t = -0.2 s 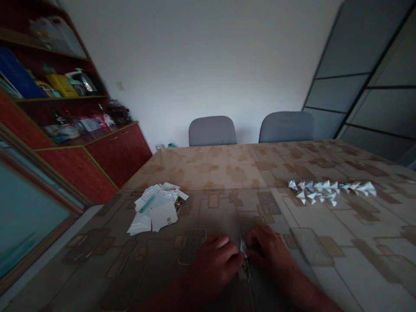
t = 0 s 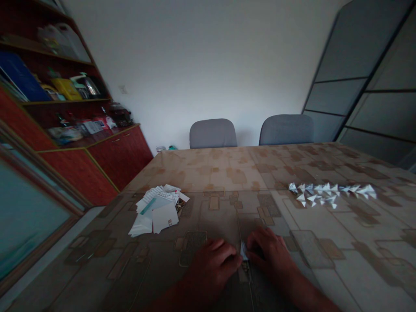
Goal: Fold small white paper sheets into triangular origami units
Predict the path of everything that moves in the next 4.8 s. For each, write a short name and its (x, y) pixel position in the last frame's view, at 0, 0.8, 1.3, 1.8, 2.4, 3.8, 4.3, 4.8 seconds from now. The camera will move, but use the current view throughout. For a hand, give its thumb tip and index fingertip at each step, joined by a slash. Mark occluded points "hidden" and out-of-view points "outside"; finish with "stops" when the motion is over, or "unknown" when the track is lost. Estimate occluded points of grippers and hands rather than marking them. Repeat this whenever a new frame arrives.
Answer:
left hand: (239, 263)/(240, 261) (238, 267)/(243, 258) (237, 264)/(243, 263) (239, 265)/(238, 254) (238, 253)/(235, 261) (233, 248)/(233, 254) (228, 263)/(235, 256) (235, 267)/(239, 268)
right hand: (254, 251)/(251, 252) (257, 248)/(251, 252) (253, 257)/(248, 252) (252, 259)/(246, 258) (244, 248)/(246, 259) (247, 258)/(238, 258) (242, 264)/(246, 271) (246, 258)/(247, 266)

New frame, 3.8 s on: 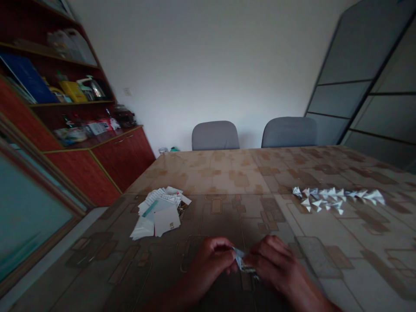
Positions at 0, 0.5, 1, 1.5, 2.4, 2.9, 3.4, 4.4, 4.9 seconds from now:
small folded paper origami unit: (240, 260) (242, 263) (246, 267) (245, 264) (244, 263) (242, 263) stops
left hand: (237, 254)/(236, 260) (231, 269)/(238, 262) (238, 274)/(242, 275) (237, 270)/(241, 273) (243, 280)/(242, 277) (245, 277)/(242, 277) (244, 273)/(240, 277) stops
right hand: (251, 266)/(242, 265) (245, 271)/(249, 278) (249, 265)/(251, 273) (251, 262)/(250, 265) (249, 262)/(249, 266) (252, 261)/(250, 264) (253, 264)/(248, 257) (254, 260)/(247, 259) (255, 267)/(247, 263)

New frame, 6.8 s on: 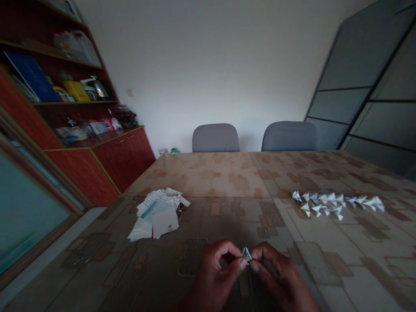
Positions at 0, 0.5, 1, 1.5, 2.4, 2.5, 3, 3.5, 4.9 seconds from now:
small folded paper origami unit: (246, 257) (246, 258) (254, 271) (253, 275) (251, 274) (250, 275) (250, 272) (250, 273) (251, 261)
left hand: (246, 258)/(242, 267) (246, 258)/(242, 269) (247, 261)/(244, 252) (249, 270)/(252, 261) (246, 265)/(247, 262) (245, 263)/(245, 263) (245, 258)/(244, 263) (245, 262)/(245, 262) (252, 268)/(246, 266)
right hand: (251, 261)/(252, 272) (251, 265)/(250, 274) (261, 268)/(254, 275) (263, 272)/(253, 279) (261, 272)/(252, 279) (258, 271)/(251, 280) (257, 269)/(250, 277) (257, 271)/(250, 279) (258, 263)/(255, 268)

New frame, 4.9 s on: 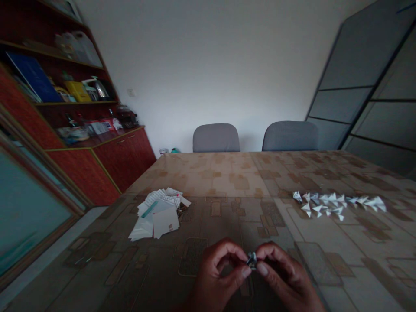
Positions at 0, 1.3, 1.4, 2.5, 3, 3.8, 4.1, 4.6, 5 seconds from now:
small folded paper origami unit: (252, 261) (249, 255) (249, 255) (250, 260) (250, 261) (253, 271) (252, 271) (251, 263) (250, 265)
left hand: (252, 267)/(246, 266) (242, 262)/(245, 269) (240, 260)/(245, 270) (246, 268)/(244, 268) (248, 266)/(242, 264) (247, 269)/(250, 276) (245, 268)/(249, 275) (242, 265)/(247, 269) (244, 266)/(247, 271)
right hand: (258, 263)/(255, 267) (257, 262)/(257, 274) (258, 259)/(258, 275) (250, 264)/(257, 269) (253, 264)/(258, 275) (258, 261)/(260, 276) (257, 265)/(257, 276) (254, 273)/(250, 271) (254, 271)/(250, 275)

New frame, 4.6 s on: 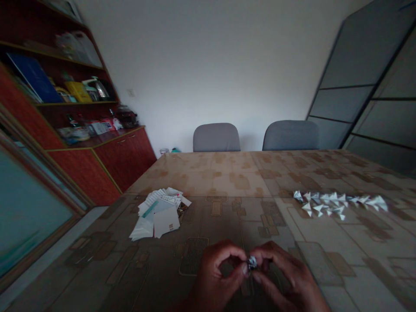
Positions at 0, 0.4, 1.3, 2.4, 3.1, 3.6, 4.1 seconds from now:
small folded paper origami unit: (252, 263) (251, 265) (251, 260) (249, 260) (250, 270) (250, 272) (251, 268)
left hand: (243, 264)/(248, 268) (244, 265)/(248, 270) (254, 265)/(243, 267) (242, 265)/(245, 267) (242, 271)/(245, 266) (245, 272)/(250, 272) (235, 242)/(239, 253)
right hand: (255, 272)/(251, 271) (255, 270)/(251, 275) (254, 259)/(253, 271) (261, 260)/(255, 264) (257, 267)/(255, 273) (258, 271)/(254, 278) (254, 266)/(255, 274)

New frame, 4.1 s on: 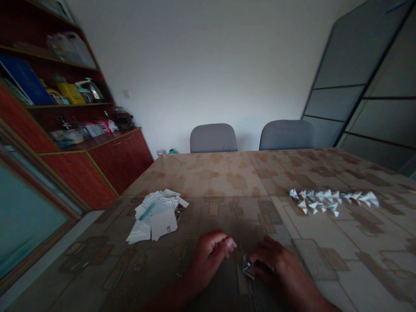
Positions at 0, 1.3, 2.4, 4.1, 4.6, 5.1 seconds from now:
small folded paper origami unit: (248, 267) (349, 213) hidden (341, 208) stops
left hand: (233, 241)/(236, 253) (232, 241)/(234, 256) (231, 241)/(234, 256) (167, 224)/(170, 214) (148, 217)/(143, 214) (157, 219)/(149, 222)
right hand: (252, 265)/(252, 273) (350, 204)/(350, 210) unknown

